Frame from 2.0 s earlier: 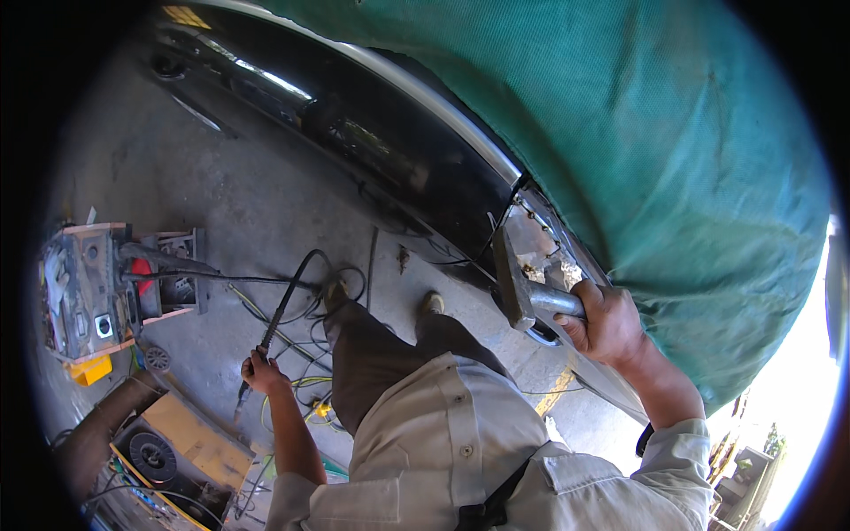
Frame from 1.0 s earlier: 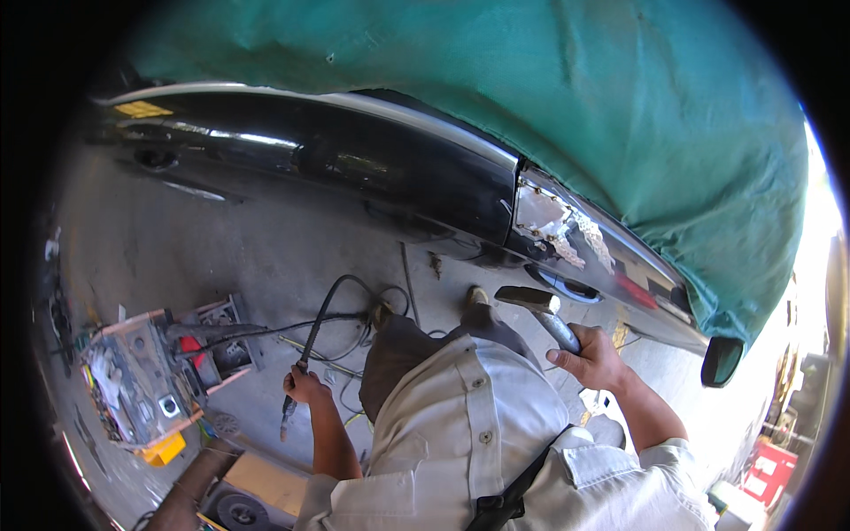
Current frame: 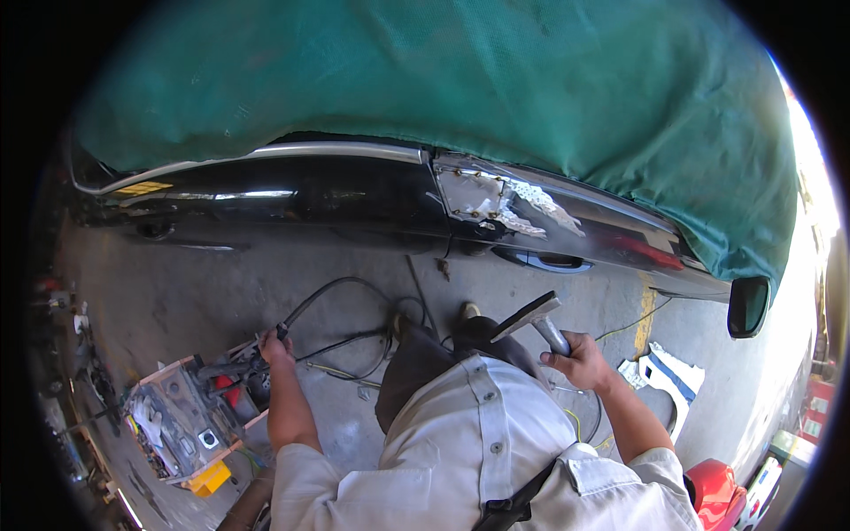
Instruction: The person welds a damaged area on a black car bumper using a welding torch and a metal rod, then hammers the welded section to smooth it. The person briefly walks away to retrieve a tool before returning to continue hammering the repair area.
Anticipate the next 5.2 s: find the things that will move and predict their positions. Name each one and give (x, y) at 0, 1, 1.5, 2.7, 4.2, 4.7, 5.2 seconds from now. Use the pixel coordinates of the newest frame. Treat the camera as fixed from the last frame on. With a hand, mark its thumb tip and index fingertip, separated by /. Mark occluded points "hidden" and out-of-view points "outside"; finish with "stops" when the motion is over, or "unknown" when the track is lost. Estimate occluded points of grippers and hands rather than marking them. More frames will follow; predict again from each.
metal body hammer: (552, 336) (359, 341) (393, 315) (456, 278) (432, 260) (422, 268) (422, 263)
black welding torch with cable: (270, 341) (314, 336) stops
left hand: (272, 328)/(266, 328) (357, 329)/(368, 332) (394, 300)/(404, 304) (460, 250)/(460, 223) (433, 241)/(425, 233) (462, 237)/(459, 227) (460, 244)/(444, 221)
right hand: (543, 358)/(557, 360) (508, 252)/(541, 251) (514, 253)/(551, 253) (449, 313)/(459, 311) (411, 269)/(415, 282) (410, 272)/(412, 282) (401, 265)/(403, 275)

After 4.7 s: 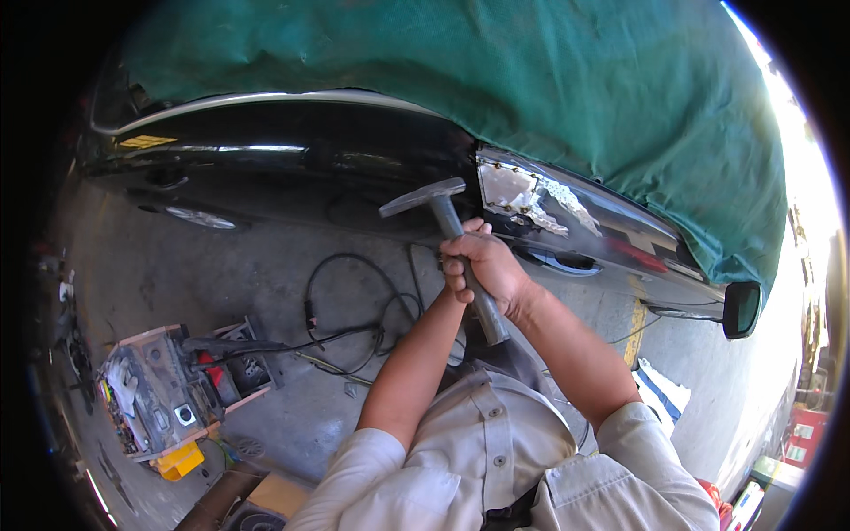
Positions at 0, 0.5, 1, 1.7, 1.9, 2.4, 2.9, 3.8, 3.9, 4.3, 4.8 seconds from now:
metal body hammer: (457, 242) (458, 236) (414, 263) (442, 264) (466, 248) (437, 266) (471, 279) (489, 204) (477, 213) (449, 227) (436, 228)
right hand: (445, 244)/(445, 254) (438, 235)/(438, 247) (412, 253)/(415, 267) (439, 264)/(441, 271) (453, 246)/(454, 252) (429, 264)/(433, 272) (474, 299)/(479, 287) (493, 234)/(515, 227) (497, 236)/(514, 230) (466, 250)/(487, 239) (464, 259)/(470, 241)

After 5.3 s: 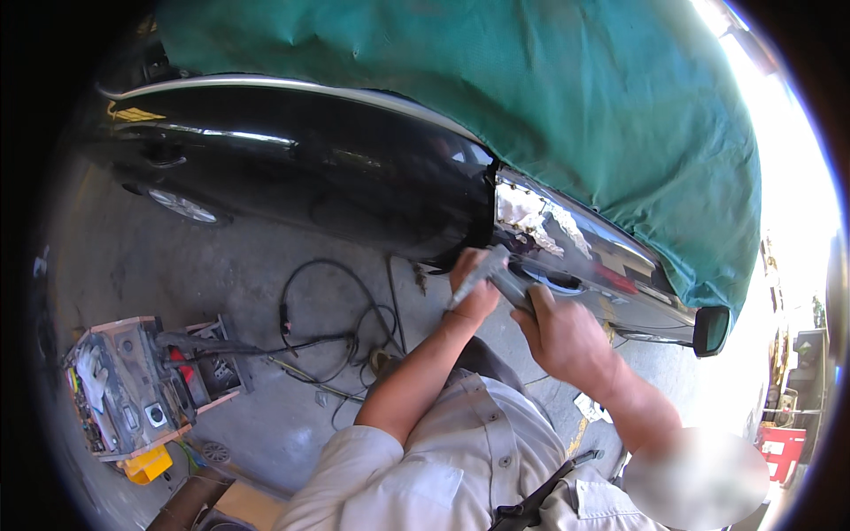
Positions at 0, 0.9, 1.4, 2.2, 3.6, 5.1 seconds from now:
metal body hammer: (511, 287) (560, 349) (537, 268) (532, 214) (548, 382) (543, 353)
left hand: (504, 258)/(499, 257) (495, 207)/(474, 215) (484, 128)/(443, 122) (485, 137)/(449, 133) (475, 159)/(454, 163) (473, 168)/(454, 184)
right hand: (521, 315)/(541, 308) (555, 363)/(561, 355) (540, 284)/(544, 282) (538, 225)/(549, 215) (550, 375)/(542, 391) (547, 358)/(549, 368)

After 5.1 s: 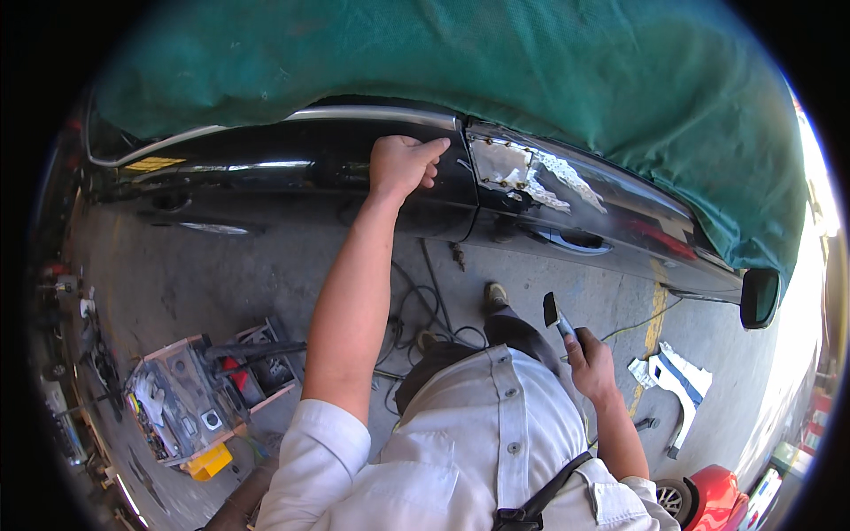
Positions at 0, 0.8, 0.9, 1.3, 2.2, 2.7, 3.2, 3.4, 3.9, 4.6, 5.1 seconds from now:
metal body hammer: (566, 331) (572, 323) (569, 316) (570, 322) (565, 320) (560, 324) (559, 331) (552, 321) (437, 301) (388, 129) (433, 131)
left hand: (447, 142)/(432, 163) (465, 166)/(439, 184) (466, 166)/(440, 183) (466, 163)/(442, 181) (470, 160)/(443, 182) (468, 160)/(441, 183) (469, 187)/(454, 198) (524, 313)/(525, 297) (450, 293)/(459, 301) (412, 119)/(414, 148) (445, 102)/(458, 134)
right hand: (569, 337)/(574, 346) (576, 330)/(580, 339) (572, 325)/(578, 334) (574, 330)/(580, 339) (569, 328)/(577, 337) (563, 332)/(571, 342) (560, 338)/(563, 345) (547, 325)/(543, 330) (551, 251)/(573, 241) (536, 251)/(567, 250) (546, 239)/(568, 238)

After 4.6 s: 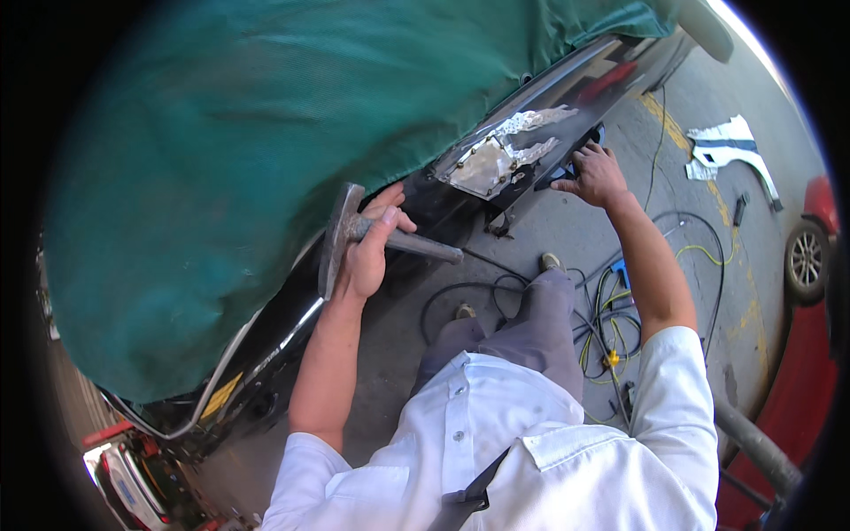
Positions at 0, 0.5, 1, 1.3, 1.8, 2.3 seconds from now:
metal body hammer: (379, 235) (410, 203) (424, 222) (579, 290) (473, 243) (460, 263)
black car door with welded patch: (574, 126) (566, 127) (500, 175) (498, 161) (521, 144) (536, 126)
left hand: (386, 211)/(410, 225) (391, 173)/(427, 184) (396, 241)/(448, 165) (424, 180)/(442, 132) (420, 176)/(449, 136) (418, 180)/(441, 145)
right hand: (557, 186)/(574, 160) (558, 175)/(569, 155) (437, 271)/(463, 259) (568, 284)/(568, 267) (466, 252)/(492, 245) (458, 265)/(486, 250)

